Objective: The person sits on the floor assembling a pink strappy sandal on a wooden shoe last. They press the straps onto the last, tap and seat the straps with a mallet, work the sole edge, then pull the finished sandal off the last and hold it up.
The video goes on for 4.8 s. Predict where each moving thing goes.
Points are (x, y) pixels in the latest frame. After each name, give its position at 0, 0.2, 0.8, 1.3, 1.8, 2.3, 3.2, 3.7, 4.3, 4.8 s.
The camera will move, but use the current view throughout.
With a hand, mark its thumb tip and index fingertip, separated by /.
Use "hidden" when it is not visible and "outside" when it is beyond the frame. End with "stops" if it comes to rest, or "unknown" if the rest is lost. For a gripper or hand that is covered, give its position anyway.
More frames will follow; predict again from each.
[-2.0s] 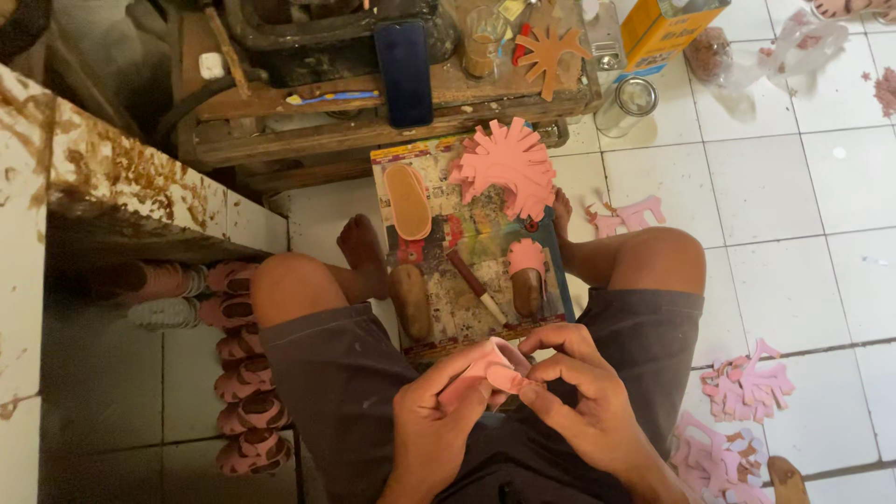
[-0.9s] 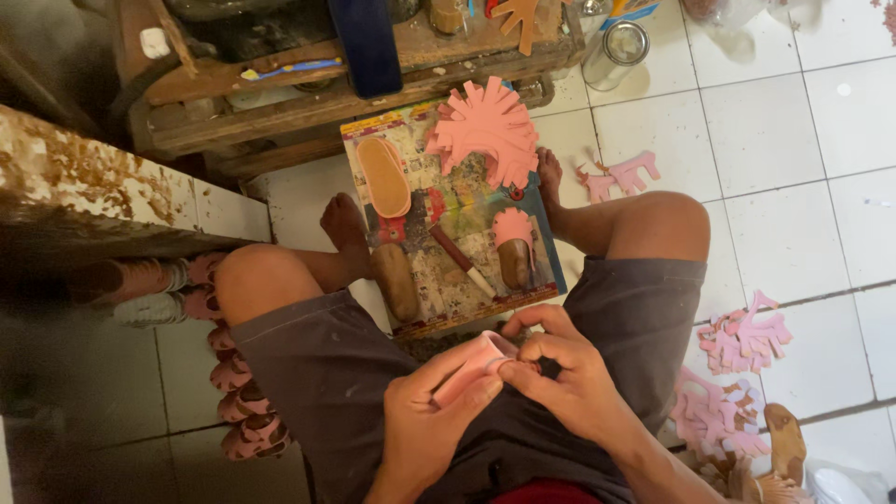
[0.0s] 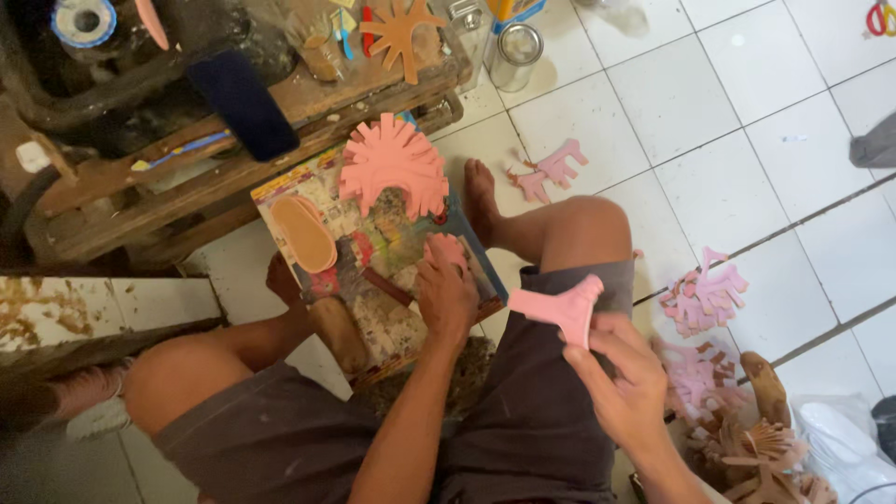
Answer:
pink sandal heel strap piece: (564, 307) (577, 309) (444, 372) (425, 374) (434, 389) (440, 424) (448, 411) (430, 394) (427, 388) (421, 371)
wooden shoe last with pink sandal upper: (448, 258) (454, 264) (352, 341) (376, 375) (384, 390) (404, 403) (408, 392) (390, 388) (384, 389) (385, 374)
left hand: (471, 266)/(427, 231) (460, 271)/(416, 245) (324, 341)/(357, 324) (405, 386)/(384, 337) (409, 415)/(386, 354) (403, 422)/(401, 358) (420, 431)/(404, 358) (421, 414)/(389, 357) (421, 411)/(396, 358) (379, 389)/(389, 343)
right hand: (572, 350)/(570, 336) (586, 346)/(578, 336) (471, 400)/(468, 380) (439, 425)/(437, 369) (444, 442)/(456, 370) (468, 416)/(452, 397) (468, 390)/(462, 382) (441, 461)/(433, 388) (435, 434)/(440, 375) (437, 400)/(436, 346)

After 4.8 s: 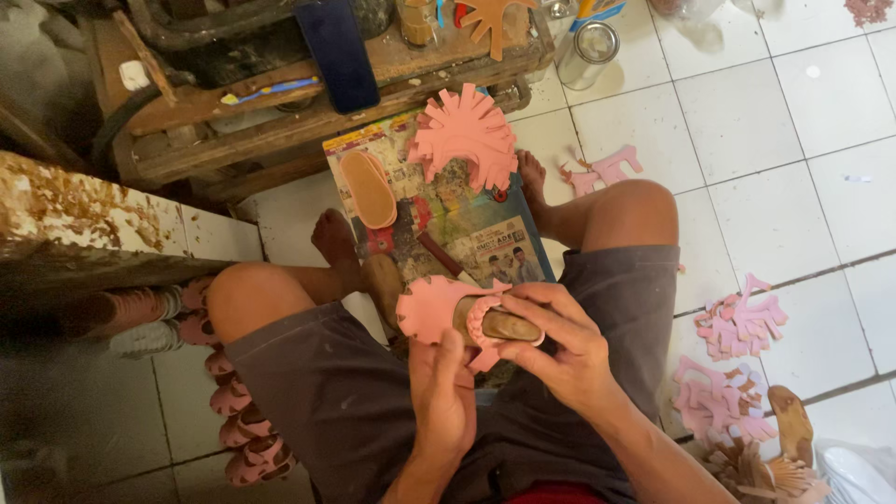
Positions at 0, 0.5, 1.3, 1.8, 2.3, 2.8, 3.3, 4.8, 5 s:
pink sandal heel strap piece: (490, 322) (479, 352) (470, 337) (468, 357) (487, 315) (499, 310) (351, 354) stops
wooden shoe last with pink sandal upper: (462, 315) (445, 350) (445, 332) (436, 359) (455, 292) (487, 265) (366, 325) (357, 326) (351, 333)
left hand: (452, 330)/(460, 292) (462, 373)/(454, 330) (438, 348)/(442, 311) (458, 389)/(429, 335) (480, 337)/(450, 312) (483, 327)/(462, 314) (349, 345)/(330, 337) stops
right hand: (500, 352)/(507, 301) (485, 407)/(500, 347) (489, 362)/(491, 312) (477, 406)/(485, 347) (516, 313)/(506, 292) (534, 312)/(520, 297) (400, 338)/(388, 290) (342, 331)/(346, 320) (343, 332)/(349, 323)

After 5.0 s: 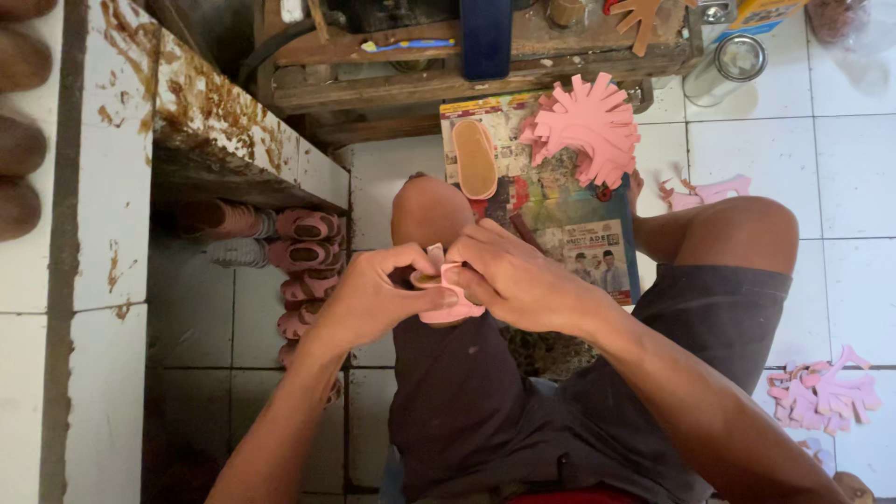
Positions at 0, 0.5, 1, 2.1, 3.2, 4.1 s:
pink sandal heel strap piece: (454, 302) (448, 315) (456, 305) (504, 283) (546, 348) (458, 315)
wooden shoe last with pink sandal upper: (455, 284) (464, 295) (470, 320) (507, 267) (553, 303) (472, 302)
left hand: (449, 297)/(433, 290) (457, 333)/(443, 305) (460, 357)/(454, 337) (461, 312)/(515, 298) (508, 333)/(503, 320) (458, 331)/(439, 317)
right hand: (453, 280)/(457, 274) (458, 315)/(465, 241) (459, 350)/(454, 295) (500, 220)/(483, 231) (557, 291)/(535, 235) (468, 291)/(452, 282)

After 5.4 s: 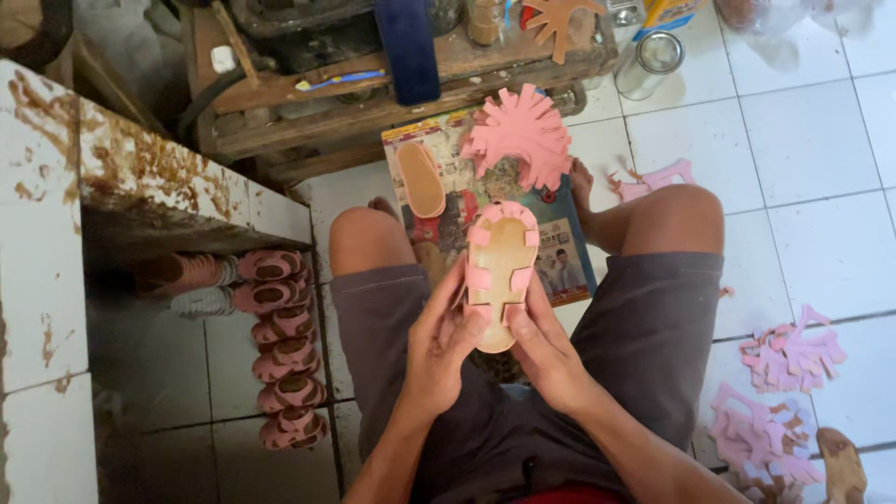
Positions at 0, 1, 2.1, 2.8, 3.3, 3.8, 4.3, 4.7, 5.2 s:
pink sandal heel strap piece: (496, 314) (437, 294) (475, 319) (488, 341) (535, 430) (539, 465) (546, 475) (507, 466) (373, 333)
wooden shoe last with pink sandal upper: (498, 274) (432, 281) (459, 299) (468, 296) (521, 392) (531, 426) (543, 434) (504, 421) (361, 297)
brown and white tube mallet: hidden (489, 261) (489, 261) (489, 261) (489, 261) (489, 261) (489, 261) (487, 256) (496, 239)
left hand: (480, 313)/(462, 255) (393, 260)/(434, 246) (443, 281)/(452, 261) (464, 319)/(456, 266) (492, 381)/(505, 342) (521, 392)/(532, 393) (546, 399)/(542, 401) (461, 377)/(520, 355) (341, 268)/(341, 242)
right hand: (518, 312)/(513, 258) (540, 303)/(537, 261) (482, 360)/(506, 276) (510, 308)/(486, 264) (540, 379)/(518, 334) (552, 402)/(527, 369) (560, 408)/(537, 388) (491, 278)/(501, 242) (512, 255)/(502, 248)

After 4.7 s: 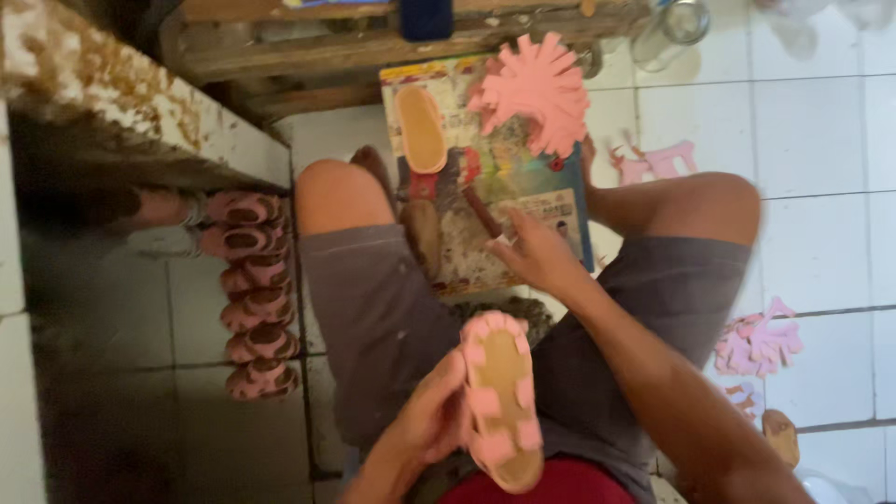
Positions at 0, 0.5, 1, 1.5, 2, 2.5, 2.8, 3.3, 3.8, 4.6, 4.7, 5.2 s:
pink sandal heel strap piece: (501, 445) (364, 295) (367, 274) (374, 275) (370, 286) (374, 281) (384, 275) (386, 275) (386, 273) (383, 278) (375, 279) (373, 309)
wooden shoe last with pink sandal upper: (501, 399) (353, 254) (365, 236) (368, 237) (374, 235) (375, 238) (380, 239) (380, 239) (380, 236) (378, 243) (374, 243) (373, 256)
brown and white tube mallet: (489, 221) (498, 204) (426, 264) (439, 255) (386, 267) (416, 284) (387, 224) (395, 230) (405, 238) (371, 222) (400, 243) (408, 236)
left hand: (461, 351)/(522, 331) (333, 220)/(333, 190) (351, 190)/(358, 164) (362, 198)/(364, 168) (365, 196)/(374, 169) (365, 202)/(370, 177) (361, 199)/(371, 173) (360, 197)/(373, 175) (356, 196)/(367, 174) (350, 201)/(372, 188) (336, 197)/(372, 196) (405, 272)/(389, 193)
right hand: (489, 246)/(503, 208) (513, 223)/(502, 214) (456, 263)/(433, 236) (461, 262)/(448, 228) (431, 286)/(417, 254) (445, 291)/(430, 262) (427, 250)/(415, 216) (428, 249)/(418, 217) (432, 256)/(426, 224) (417, 246)/(407, 213) (422, 256)/(414, 225) (442, 257)/(428, 219)

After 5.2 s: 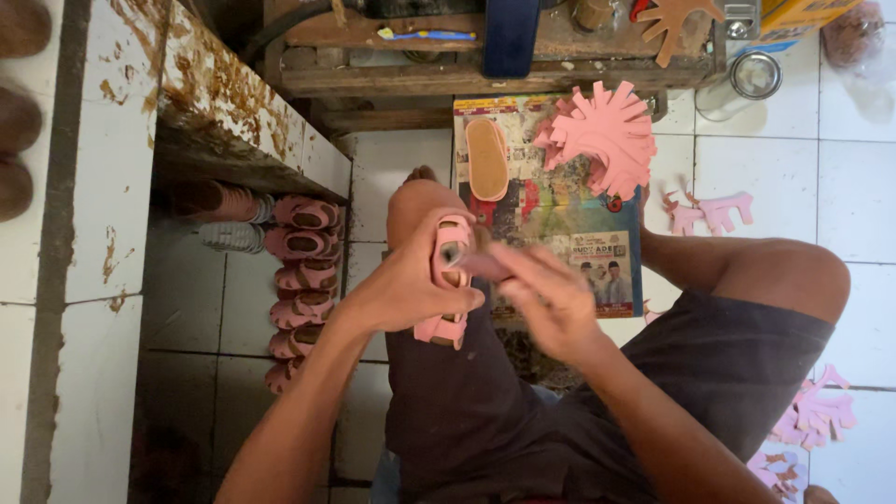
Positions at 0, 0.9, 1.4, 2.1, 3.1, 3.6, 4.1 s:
wooden shoe last with pink sandal upper: (447, 279) (451, 286) (453, 285) (450, 253) (451, 261) (458, 279) (468, 298)
brown and white tube mallet: (486, 265) (473, 271) (495, 282) (498, 266) (501, 283) (516, 266) (522, 289)
left hand: (476, 297)/(467, 221) (476, 306)/(481, 243) (481, 303)/(487, 239) (473, 296)/(469, 207) (476, 302)/(473, 223) (476, 305)/(479, 237) (483, 313)/(493, 248)
right hand: (510, 287)/(503, 250) (502, 291)/(497, 260) (516, 290)/(512, 261) (515, 282)/(511, 248) (511, 290)/(506, 257) (534, 278)/(526, 247) (537, 298)/(535, 264)

